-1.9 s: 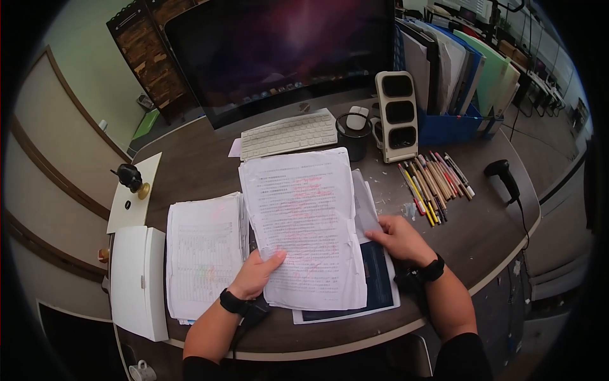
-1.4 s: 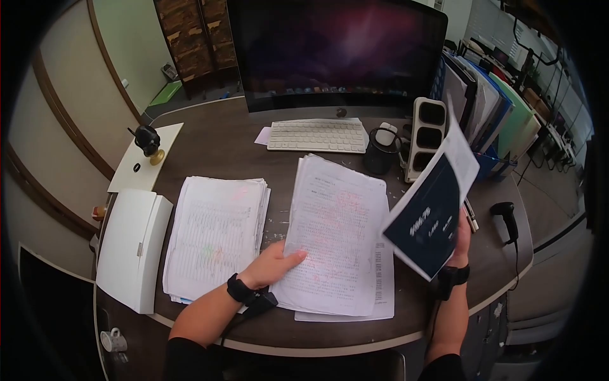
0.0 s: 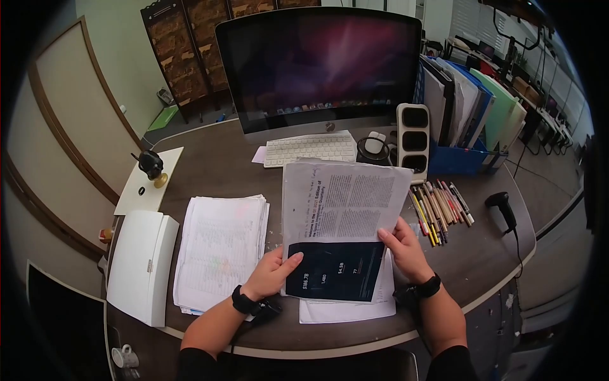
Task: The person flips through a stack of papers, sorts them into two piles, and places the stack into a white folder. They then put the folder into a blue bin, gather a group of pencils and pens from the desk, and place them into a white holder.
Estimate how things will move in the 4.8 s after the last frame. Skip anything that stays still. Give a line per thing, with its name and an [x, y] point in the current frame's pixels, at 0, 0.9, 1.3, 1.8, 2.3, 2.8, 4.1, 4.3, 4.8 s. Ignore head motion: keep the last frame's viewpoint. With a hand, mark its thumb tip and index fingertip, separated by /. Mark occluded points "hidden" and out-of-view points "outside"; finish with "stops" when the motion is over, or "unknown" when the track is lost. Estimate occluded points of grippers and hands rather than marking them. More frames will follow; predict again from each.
printed sheet with dark blue panel: [341, 233] [346, 236] [331, 245] [218, 248] stops
printed sheet with line graphs: [346, 309] [346, 309] [346, 309] [346, 309] [346, 309] [346, 309] [322, 239] [320, 235] [300, 232]
printed sheet with a table: hidden hidden hidden hidden hidden hidden [381, 253] [377, 233] [370, 239]
left hand: [300, 257]/[309, 251] [308, 267]/[313, 257] [276, 269]/[287, 257] [191, 255]/[189, 245] [215, 284]/[207, 248] [246, 323]/[266, 302] [292, 247]/[301, 241] [289, 245]/[299, 238] [280, 239]/[293, 235]
right hand: [382, 230]/[377, 217] [370, 250]/[372, 225] [388, 234]/[394, 221] [380, 240]/[387, 225] [377, 249]/[383, 225] [381, 247]/[386, 221] [378, 248]/[388, 222] [376, 249]/[384, 223] [395, 226]/[396, 226]

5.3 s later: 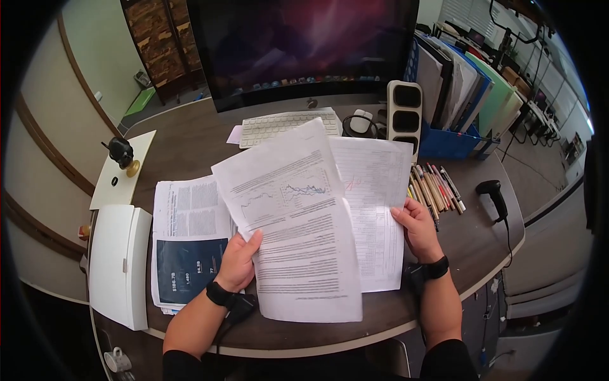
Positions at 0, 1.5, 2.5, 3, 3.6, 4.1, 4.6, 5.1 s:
printed sheet with line graphs: [295, 224] [315, 258] [240, 218] [302, 228] [286, 187] [309, 233] [313, 254] [313, 254]
printed sheet with a table: [373, 214] [396, 229] [333, 232] [372, 286] [372, 286] hidden hidden hidden
left hand: [258, 231]/[272, 223] [278, 245]/[293, 246] [205, 227]/[225, 212] [241, 218]/[264, 212] [252, 195]/[282, 170] [357, 254]/[350, 254] [306, 281]/[300, 246] [315, 277]/[308, 244]
right hand: [394, 209]/[390, 204] [371, 201]/[364, 204] [304, 266]/[294, 257] [370, 211]/[371, 198] [379, 200]/[375, 193] [381, 195]/[373, 192] [366, 206]/[363, 199] [359, 213]/[366, 195]

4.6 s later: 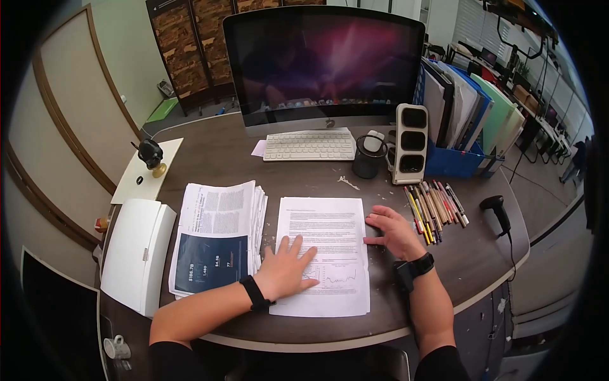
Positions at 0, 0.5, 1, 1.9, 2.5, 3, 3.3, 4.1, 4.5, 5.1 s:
printed sheet with line graphs: [324, 255] [324, 255] [339, 211] [218, 225] [223, 242] [252, 233] [303, 203] [315, 225] [313, 226] [319, 224]
thick stack of papers: [221, 242] [221, 242] [221, 242] [221, 242] [221, 249] [251, 237] [297, 191] [315, 198] [310, 200] [319, 204]
left hand: [317, 279]/[314, 248] [325, 276]/[321, 246] [303, 224]/[286, 187] [192, 228]/[187, 216] [200, 232]/[204, 233] [226, 240]/[218, 212] [263, 231]/[244, 193] [259, 219]/[221, 154] [258, 223]/[221, 158] [264, 210]/[253, 178]
right hand: [374, 214]/[372, 209] [368, 219]/[374, 206] [374, 216]/[369, 205] [248, 232]/[251, 224] [257, 243]/[264, 228] [286, 238]/[293, 217] [347, 200]/[349, 177] [394, 198]/[423, 142] [392, 191]/[390, 168] [384, 193]/[382, 170]

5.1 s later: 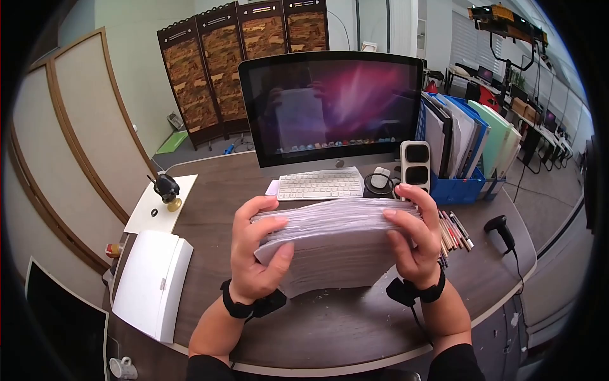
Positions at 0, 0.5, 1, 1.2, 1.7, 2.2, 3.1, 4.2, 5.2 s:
printed sheet with line graphs: [338, 259] [336, 242] [336, 257] [335, 257] [333, 263] [332, 272] [328, 279] [346, 271] [421, 225]
thick stack of papers: [338, 243] [336, 233] [334, 238] [334, 233] [332, 237] [333, 240] [322, 282] [345, 271] [382, 267]
white box folder: [152, 284] [152, 284] [152, 284] [152, 284] [152, 284] [152, 284] [152, 284] [186, 299] [307, 277]
left hand: [289, 248]/[281, 222] [296, 246]/[266, 205] [301, 254]/[288, 224] [301, 253]/[291, 225] [299, 254]/[292, 232] [300, 258]/[296, 242] [283, 272]/[280, 258] [182, 340]/[185, 328] [334, 327]/[331, 305]
right hand: [390, 230]/[388, 211] [392, 233]/[399, 191] [377, 242]/[376, 213] [380, 236]/[399, 191] [382, 239]/[393, 192] [361, 247]/[363, 228] [355, 289]/[348, 273] [373, 278]/[364, 266] [397, 286]/[381, 265]

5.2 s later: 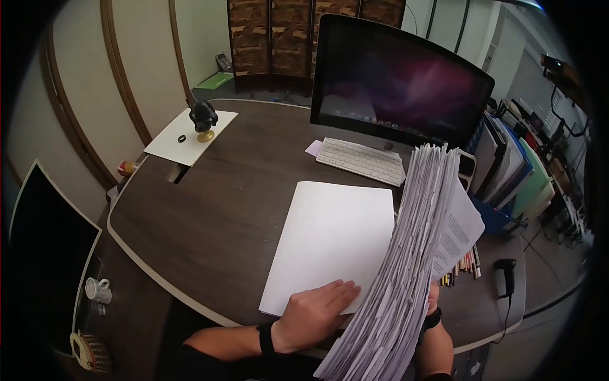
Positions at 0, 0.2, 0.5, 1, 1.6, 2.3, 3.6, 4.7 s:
printed sheet with line graphs: [455, 233] [448, 231] [401, 259] [382, 260] [329, 223] [278, 229] [273, 237] [346, 258]
thick stack of papers: [404, 262] [401, 260] [383, 260] [376, 260] [326, 224] [277, 231] [273, 239] [345, 258]
white box folder: [331, 248] [334, 237] [286, 235] [266, 238] [266, 238] [266, 238] [344, 260] [317, 249]
left hand: [346, 309]/[354, 285] [313, 296]/[328, 268] [195, 272]/[153, 247] [188, 254]/[184, 233] [238, 211]/[258, 226] [234, 230]/[257, 220] [246, 239]/[253, 218] [321, 249]/[315, 240]
right hand: [413, 286]/[404, 260] [412, 281]/[402, 258] [405, 278]/[397, 256] [399, 276]/[393, 256] [363, 235]/[354, 221] [305, 232]/[301, 217] [313, 330]/[313, 314] [313, 325]/[308, 305]

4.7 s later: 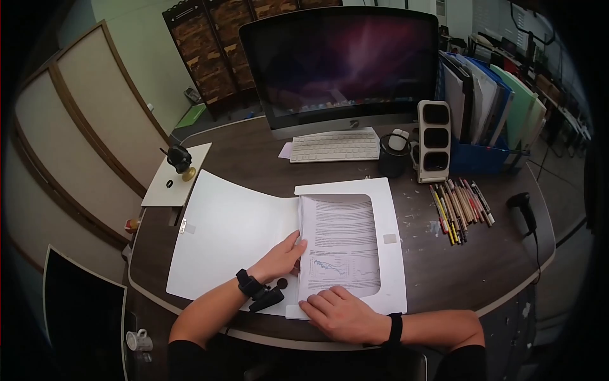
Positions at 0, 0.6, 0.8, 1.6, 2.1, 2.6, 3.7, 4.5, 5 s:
white box folder: [304, 248] [302, 243] [301, 241] [341, 250] [348, 249] [359, 257] [553, 134] [546, 95] [534, 86]
left hand: [309, 246]/[305, 238] [141, 267]/[132, 251] [174, 264]/[195, 250] [312, 289]/[318, 259] [313, 292]/[318, 263] [310, 304]/[320, 274] [290, 245]/[298, 241] stops
right hand: [316, 321]/[305, 303] [393, 264]/[403, 232] [389, 259]/[400, 226] [398, 242]/[390, 230] [383, 245]/[380, 239] [394, 254]/[389, 265] [550, 177]/[556, 177] [550, 117]/[552, 121] [531, 112]/[537, 115]

